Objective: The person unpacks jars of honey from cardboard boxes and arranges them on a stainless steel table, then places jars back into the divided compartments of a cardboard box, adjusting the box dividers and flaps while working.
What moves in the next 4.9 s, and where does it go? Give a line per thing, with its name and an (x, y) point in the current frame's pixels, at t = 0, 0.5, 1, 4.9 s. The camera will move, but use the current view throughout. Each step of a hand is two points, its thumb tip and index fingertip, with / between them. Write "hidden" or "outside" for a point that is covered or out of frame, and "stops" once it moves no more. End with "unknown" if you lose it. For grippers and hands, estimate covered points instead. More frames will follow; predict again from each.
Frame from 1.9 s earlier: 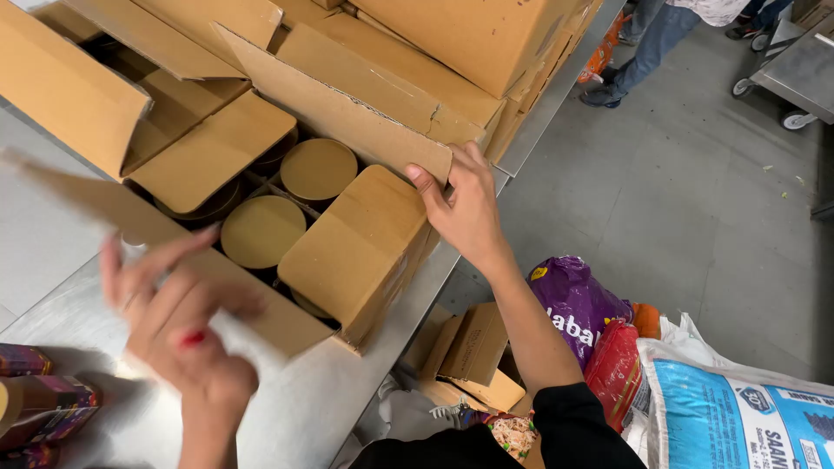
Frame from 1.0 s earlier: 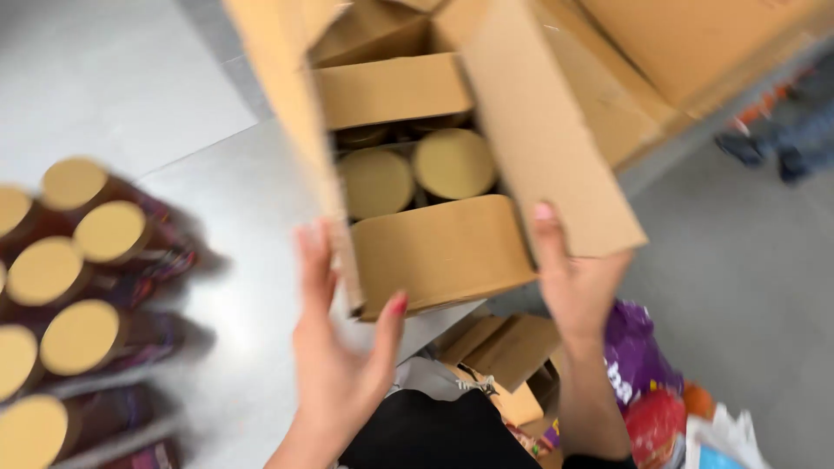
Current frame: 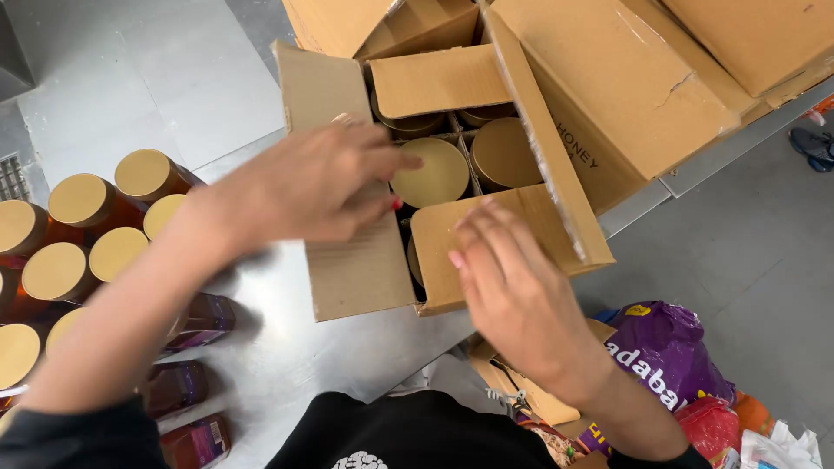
cardboard box with dividers: (456, 182) (471, 173) (473, 192) (460, 179)
gold-lidded honey jar: hidden (521, 234) (521, 234) (566, 205)
left hand: (390, 202)/(415, 164) (389, 147)/(412, 71) (381, 113)/(391, 35) (224, 334)/(134, 383)
right hand: (454, 265)/(465, 229) (566, 270)/(592, 253) (505, 323)/(564, 244) (563, 248)/(565, 176)

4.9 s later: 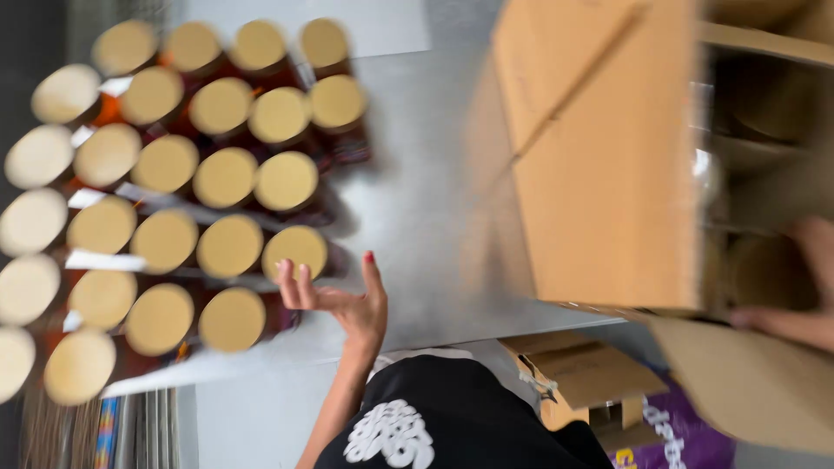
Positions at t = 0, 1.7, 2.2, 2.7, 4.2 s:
cardboard box with dividers: (691, 182) (691, 182) (691, 182) (691, 182) (708, 213)
gold-lidded honey jar: (771, 274) (679, 73) (368, 84) (366, 158) (356, 162)
gold-lidded honey jar: (727, 170) (727, 170) (727, 170) (727, 170) (673, 180)
left hand: (369, 251)/(298, 264) outside (386, 114)/(257, 26) (395, 176)/(335, 138) (617, 198)/(709, 154)
right hand: (736, 314)/(777, 242) outside unknown

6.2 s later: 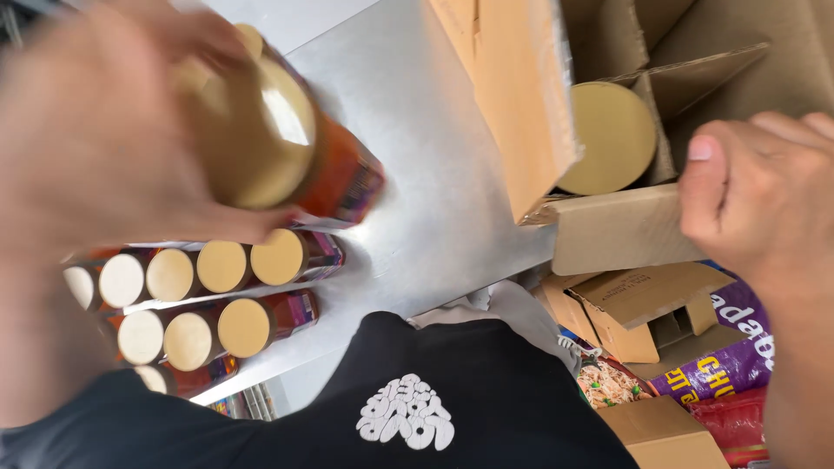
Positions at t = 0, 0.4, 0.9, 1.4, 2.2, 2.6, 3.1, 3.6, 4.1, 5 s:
cardboard box with dividers: (639, 117) (636, 116) (641, 112) (659, 49) (643, 44) (635, 38) (628, 53) outside outside outside
gold-lidded honey jar: (274, 143) (347, 231) (345, 228) (334, 198) stops
gold-lidded honey jar: (606, 137) (606, 137) (606, 137) (606, 137) (606, 137) (606, 137) (606, 137) (606, 137) (545, 53) (617, 14)
left hand: (276, 208)/(228, 59) (334, 267)/(346, 187) (325, 266)/(346, 204) (474, 299)/(487, 273) (546, 169)/(496, 132) (555, 97)/(534, 36) (617, 100)/(579, 26) (539, 82)/(487, 41) (517, 81)/(506, 53) (567, 65)/(488, 35)
right hand: (703, 143)/(713, 182) (720, 143)/(726, 183) (719, 134)/(726, 172) (702, 161)/(694, 196) (751, 184)/(728, 150) (533, 277)/(557, 290) (538, 318)/(619, 453) (590, 42)/outside (546, 112)/(545, 11) (616, 74)/outside

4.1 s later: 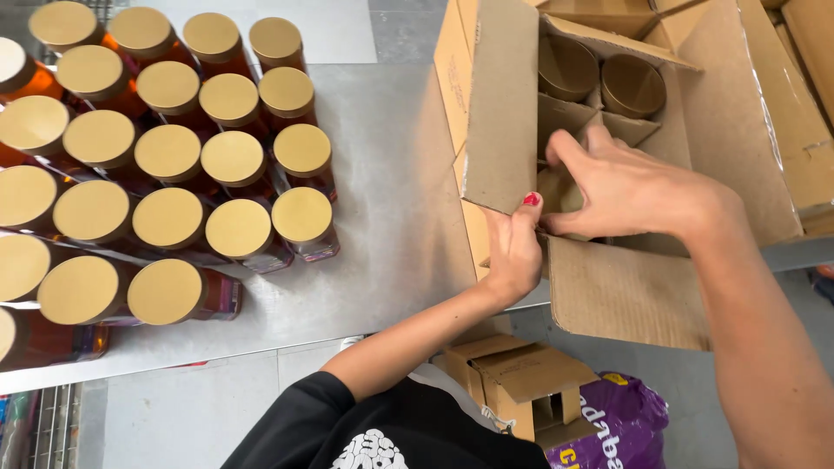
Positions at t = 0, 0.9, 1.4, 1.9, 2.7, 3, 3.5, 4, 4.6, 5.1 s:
cardboard box with dividers: (599, 163) (594, 165) (627, 186) (627, 186) (627, 186) (627, 186) (627, 186) (619, 179) (600, 184) (589, 177)
gold-lidded honey jar: (558, 193) (603, 189) (540, 252) (413, 381) (244, 340) (237, 331) (314, 326) stops
left hand: (532, 203)/(524, 180) (571, 207)/(522, 165) (692, 310)/(629, 177) (452, 411)/(411, 285) (294, 381)/(291, 330) (322, 356)/(326, 314) (379, 298)/(403, 267) (594, 308)/(624, 278) (551, 235)/(542, 195) (563, 121)/(590, 61)
right hand: (548, 231)/(559, 166) (592, 224)/(643, 145) unknown

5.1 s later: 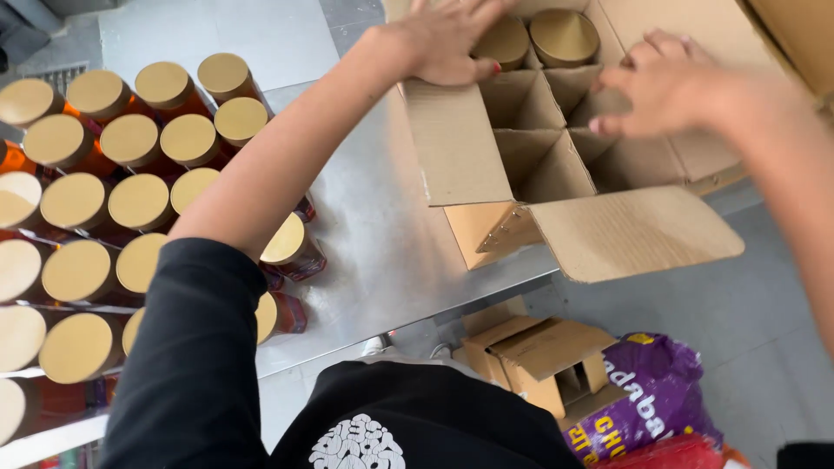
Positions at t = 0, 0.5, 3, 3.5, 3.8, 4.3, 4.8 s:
gold-lidded honey jar: (503, 42) (487, 18) outside (355, 25) (263, 38) (300, 57) (294, 51)
left hand: (497, 71)/(510, 4) (455, 22)/outside (540, 20)/outside unknown
right hand: (597, 112)/(602, 66) (481, 31)/outside outside unknown

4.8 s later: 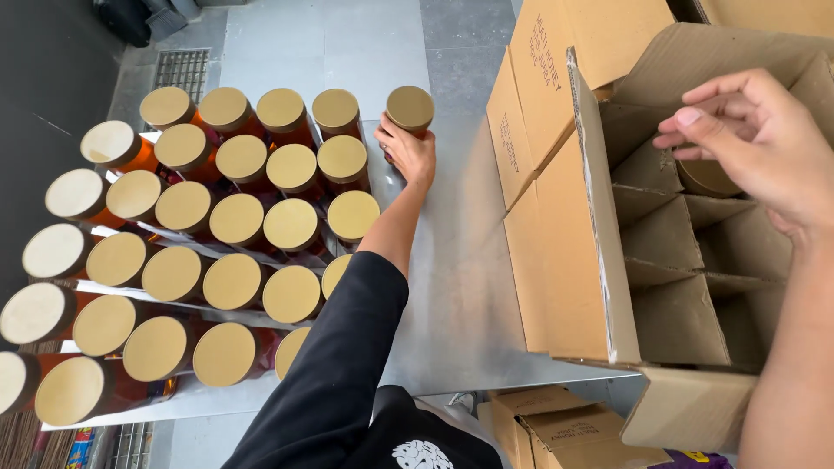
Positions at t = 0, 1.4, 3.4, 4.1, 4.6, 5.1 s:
cardboard box with dividers: (665, 248) (658, 251) (703, 268) (756, 322) stops
gold-lidded honey jar: (710, 175) (710, 175) (732, 136) (750, 152) (770, 168) (791, 248)
left hand: (427, 135)/(385, 113) (713, 123)/(741, 124) (633, 166)/(668, 90) (671, 135)/(659, 60) outside/(777, 11) outside/(748, 130)
right hand: (691, 113)/(694, 98) (766, 110)/(766, 105) (713, 151)/(766, 125) unknown

